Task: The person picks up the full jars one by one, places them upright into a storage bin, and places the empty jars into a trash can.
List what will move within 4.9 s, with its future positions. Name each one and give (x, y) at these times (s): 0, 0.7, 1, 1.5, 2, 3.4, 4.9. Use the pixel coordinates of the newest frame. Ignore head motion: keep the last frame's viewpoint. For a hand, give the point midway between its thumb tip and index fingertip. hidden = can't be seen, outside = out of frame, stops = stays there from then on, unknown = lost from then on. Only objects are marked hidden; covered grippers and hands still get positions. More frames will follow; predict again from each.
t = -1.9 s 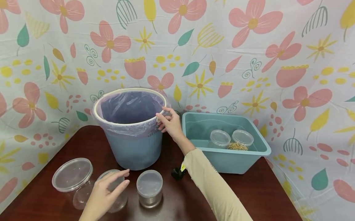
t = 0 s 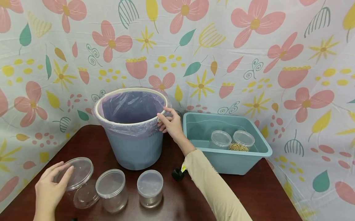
large clear plastic jar with lid: (79, 182) (80, 182) (81, 181) (81, 175) (81, 169) (61, 134) (77, 93)
left hand: (76, 166) (81, 171) (83, 174) (83, 166) (81, 162) (58, 126) (76, 94)

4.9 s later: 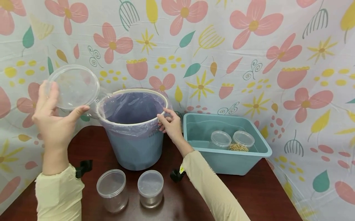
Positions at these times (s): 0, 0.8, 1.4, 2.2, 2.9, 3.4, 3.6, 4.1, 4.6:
large clear plastic jar with lid: (79, 93) (118, 108) (119, 114) hidden hidden hidden hidden hidden hidden
left hand: (78, 94) (117, 107) (122, 114) (117, 119) (111, 132) (115, 146) (118, 152) (123, 167) (124, 173)

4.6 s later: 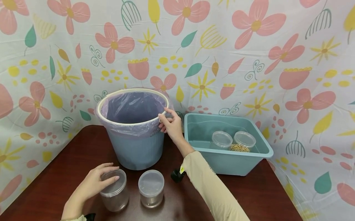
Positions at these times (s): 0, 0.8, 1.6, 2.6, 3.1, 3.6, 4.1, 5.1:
medium clear plastic jar with lid: (114, 190) (114, 189) (113, 184) (104, 168) (99, 158) (97, 142) (99, 128) (109, 92)
left hand: (125, 173) (124, 179) (122, 175) (111, 160) (105, 150) (103, 133) (104, 118) (111, 85)

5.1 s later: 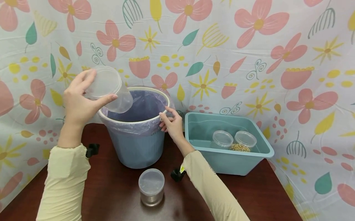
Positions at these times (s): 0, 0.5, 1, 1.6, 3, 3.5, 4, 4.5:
medium clear plastic jar with lid: (110, 90) (122, 99) (124, 110) (125, 115) (122, 116) stops
left hand: (113, 83) (126, 94) (130, 106) (132, 110) (128, 117) (134, 131) (140, 147) (149, 160)

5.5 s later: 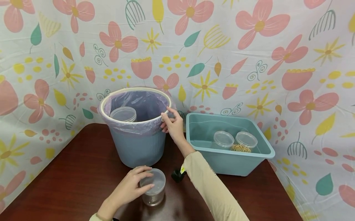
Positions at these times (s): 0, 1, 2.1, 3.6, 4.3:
small clear plastic jar with lid: (153, 187) (154, 187) (150, 168) (135, 96) (140, 92)
left hand: (160, 182) (164, 185) (159, 166) (138, 87) (149, 87)

